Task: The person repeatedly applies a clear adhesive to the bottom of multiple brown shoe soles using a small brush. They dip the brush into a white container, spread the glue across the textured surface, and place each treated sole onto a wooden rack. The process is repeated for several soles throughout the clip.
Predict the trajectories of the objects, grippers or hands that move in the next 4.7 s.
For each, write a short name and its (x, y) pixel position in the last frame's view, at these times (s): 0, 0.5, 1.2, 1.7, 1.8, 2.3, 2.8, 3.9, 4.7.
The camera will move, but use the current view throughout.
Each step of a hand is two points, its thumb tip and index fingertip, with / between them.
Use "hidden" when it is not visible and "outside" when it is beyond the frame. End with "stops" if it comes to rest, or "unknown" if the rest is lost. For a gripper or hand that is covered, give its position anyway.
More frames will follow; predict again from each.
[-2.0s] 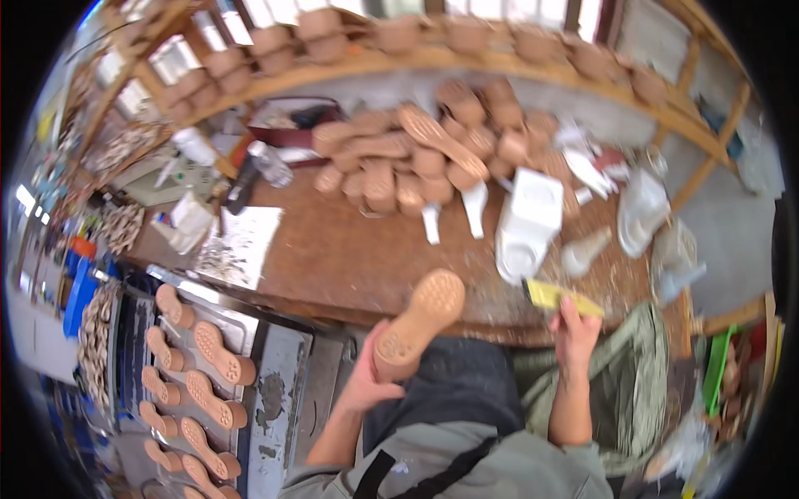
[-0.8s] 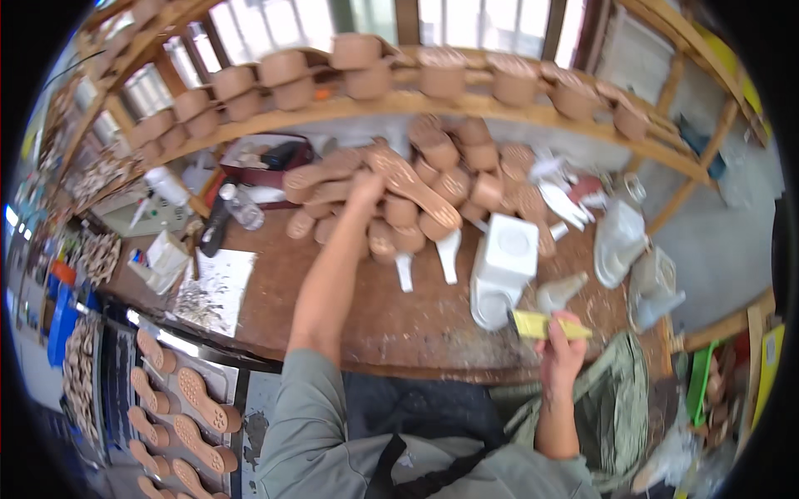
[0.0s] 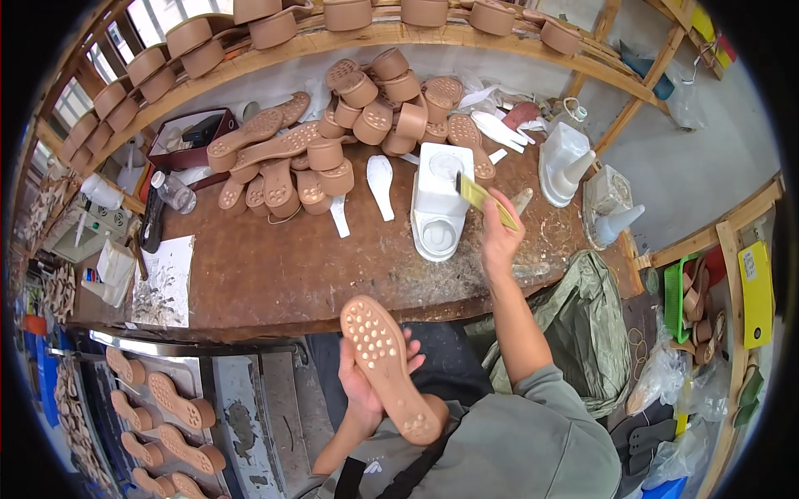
yellow-handled glue brush: (487, 201) (491, 227) (500, 219) (454, 278) (454, 281) (497, 239) (463, 244) (450, 240) (471, 260)
brown heeled shoe sole: (392, 371) (349, 272) (353, 297) (336, 275) (338, 280) (359, 278) (378, 307) (393, 319) (402, 326)
left hand: (343, 339)/(392, 323) (296, 289)/(329, 238) (299, 289)/(328, 252) (352, 302)/(290, 261) (351, 315)/(288, 270) (397, 313)/(326, 272) (411, 348)/(374, 298) (332, 347)/(386, 313) (328, 363)/(400, 328)
right hand: (489, 201)/(491, 190) (504, 227)/(496, 214) (504, 217)/(505, 207) (461, 309)/(455, 302) (462, 310)/(458, 304) (503, 238)/(498, 229) (462, 245)/(462, 238) (456, 235)/(452, 229) (476, 257)/(473, 246)

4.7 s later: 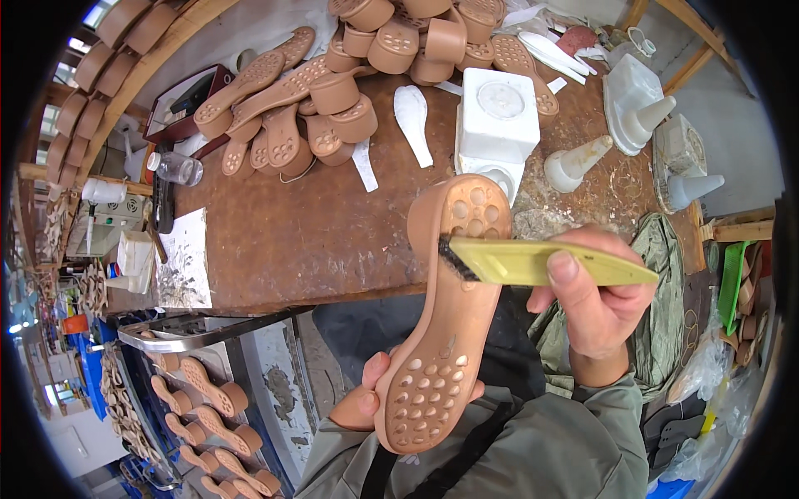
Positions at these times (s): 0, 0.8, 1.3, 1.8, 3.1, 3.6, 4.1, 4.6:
yellow-handled glue brush: (547, 263) (485, 371) (468, 399) (495, 326) (524, 216) (458, 314) (431, 416) (435, 438)
brown heeled shoe sole: (444, 314) (430, 318) (431, 318) (432, 305) (408, 232) (416, 268) (419, 302) (436, 359)
left hand: (351, 374)/(440, 328) (341, 372)/(420, 328) (362, 356)/(431, 291) (354, 333)/(432, 286) (449, 289)/(362, 269) (461, 360)/(348, 344) (454, 376)/(341, 344) (460, 415)/(361, 361)
right hand: (555, 261)/(551, 240) (483, 373)/(490, 357) (466, 403)/(470, 389) (499, 329)/(498, 312) (528, 204)/(522, 205) (463, 318)/(463, 295) (431, 419)/(430, 405) (441, 439)/(432, 431)

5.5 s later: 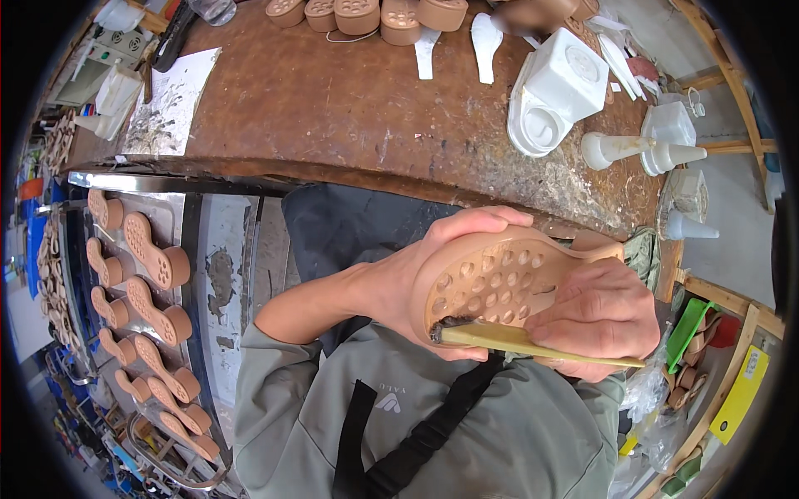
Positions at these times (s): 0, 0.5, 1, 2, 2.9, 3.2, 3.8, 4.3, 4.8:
yellow-handled glue brush: (534, 343) (584, 257) (540, 198) (554, 218) (559, 150) (568, 160) (586, 146) (560, 231) (538, 309)
brown heeled shoe sole: (518, 281) (483, 232) (472, 236) (469, 228) (462, 182) (466, 173) (505, 178) (500, 184) (481, 181)
left hand: (474, 359)/(509, 220) (452, 306)/(481, 149) (367, 176)/(484, 139) (399, 160)/(500, 152) (438, 185)/(468, 178) (441, 169)/(472, 170) (467, 188)/(502, 175) (448, 206)/(484, 185) (428, 185)/(483, 157)
right hand: (531, 344)/(542, 333) (591, 262)/(592, 245) (539, 197)/(551, 181) (554, 229)/(557, 207) (559, 146)/(557, 143) (573, 152)/(566, 153) (593, 146)/(590, 136) (557, 235)/(568, 214) (535, 316)/(550, 293)

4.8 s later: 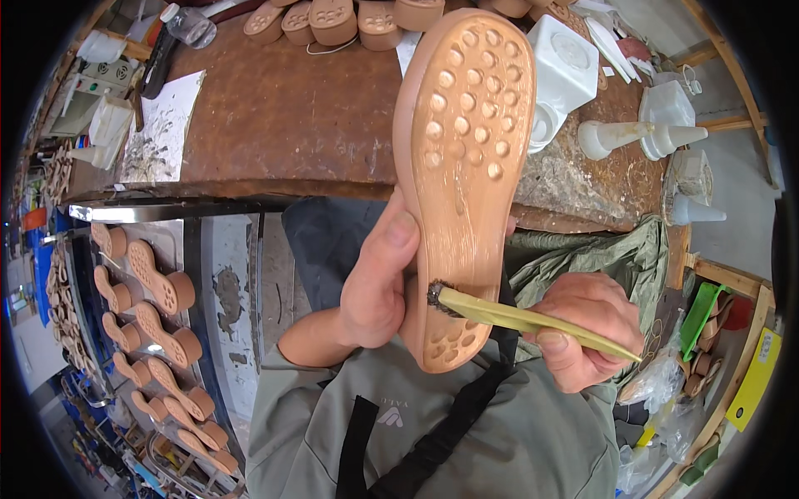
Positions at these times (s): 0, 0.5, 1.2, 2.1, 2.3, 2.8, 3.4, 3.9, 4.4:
yellow-handled glue brush: (532, 323) (511, 381) (509, 392) (532, 356) (558, 324) (566, 251) (540, 143) (587, 147) (557, 57)
brown heeled shoe sole: (463, 193) (460, 217) (486, 272) (469, 316) (472, 310) (492, 215) (451, 185) (409, 171) hidden
left hand: (404, 206)/(467, 165) (400, 187)/(480, 172) (471, 225)/(525, 244) (494, 255)/(527, 275) (487, 255)/(522, 273) (439, 215)/(480, 193) (412, 186)/(460, 173) (413, 246)/(368, 184) unknown
right hand: (529, 331)/(544, 307) (504, 385)/(519, 366) (510, 393)/(505, 381) (527, 348)/(514, 347) (562, 322)/(544, 322) (567, 251)/(563, 240) (541, 153)/(532, 149) (601, 152)/(584, 143) (574, 53)/(561, 57)

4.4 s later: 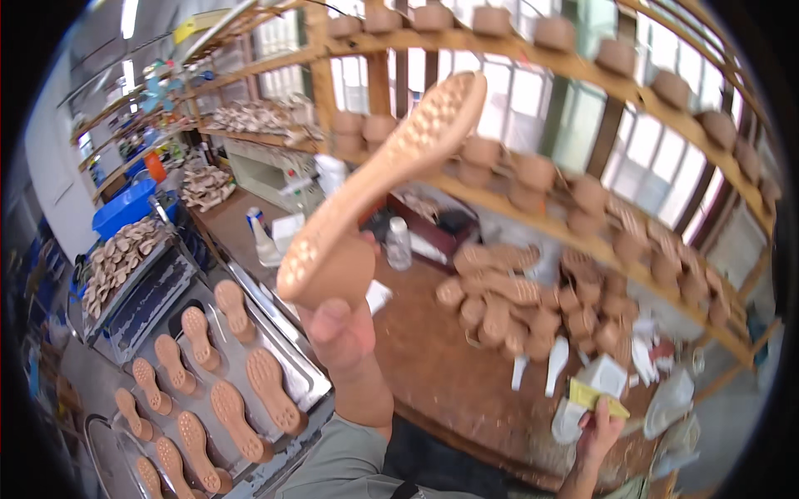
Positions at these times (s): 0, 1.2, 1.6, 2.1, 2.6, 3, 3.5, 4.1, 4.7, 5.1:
yellow-handled glue brush: (597, 400) (640, 382) (646, 415) (605, 428) (580, 466) (607, 450) (584, 439) (586, 442) (592, 455) (606, 455)
brown heeled shoe sole: hidden hidden hidden (545, 312) (530, 428) (520, 423) (508, 440) (508, 448) (535, 462) (538, 471)
left hand: (335, 305)/(318, 223) (505, 306)/(505, 308) (566, 285)/(562, 282) (548, 324)/(548, 317) (503, 428)/(518, 380) (513, 458)/(492, 400) (502, 485)/(510, 442) (479, 444)/(499, 445) (483, 459)/(531, 463) (489, 470)/(536, 474)
right hand: (605, 399)/(599, 400) (648, 376)/(646, 372) (652, 409)/(649, 407) (603, 416)/(607, 405) (546, 482)/(562, 444) (613, 442)/(611, 436) (583, 439)/(585, 436) (589, 439)/(585, 439) (594, 453)/(596, 448) (608, 455)/(609, 450)

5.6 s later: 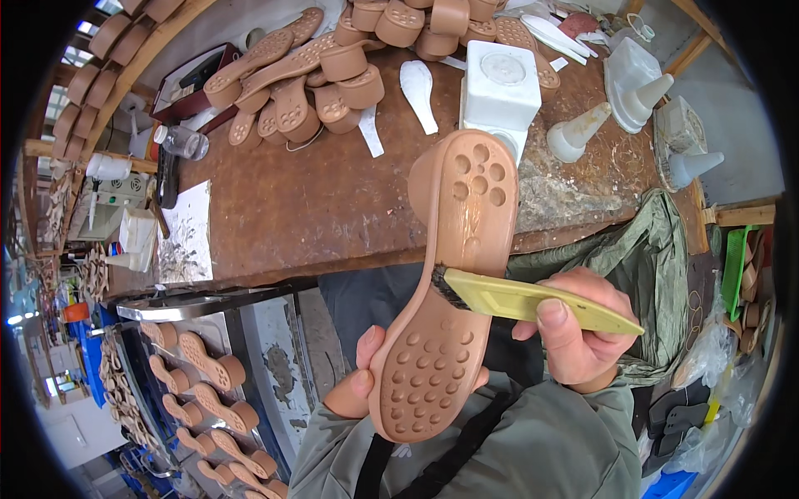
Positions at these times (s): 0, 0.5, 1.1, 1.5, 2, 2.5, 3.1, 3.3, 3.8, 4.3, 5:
yellow-handled glue brush: (534, 303) (496, 358) (474, 415) (493, 306) (530, 165) (528, 164) (475, 242) (463, 319) (458, 408) (477, 431) (507, 425)
brown heeled shoe sole: (447, 287) (440, 293) (446, 285) (444, 254) (407, 191) (411, 187) (424, 211) (418, 233) (445, 309) (471, 358) (476, 372)
left hand: (344, 344)/(448, 302) (336, 338)/(433, 292) (368, 313)/(456, 269) (367, 273)/(436, 236) (443, 241)/(368, 192) (444, 242)/(372, 203) (337, 275)/(396, 210) (317, 291)/(370, 228) (474, 387)/(366, 303) (474, 416)/(421, 324) (467, 435)/(455, 327)
right hand: (533, 304)/(540, 284) (490, 361)/(500, 343) (470, 414)/(475, 404) (498, 317)/(502, 298) (528, 165)/(528, 158) (529, 157)/(524, 158) (477, 246)/(476, 228) (460, 323)/(460, 301) (457, 409)/(454, 398) (477, 424)/(467, 423) (519, 423)/(504, 417)

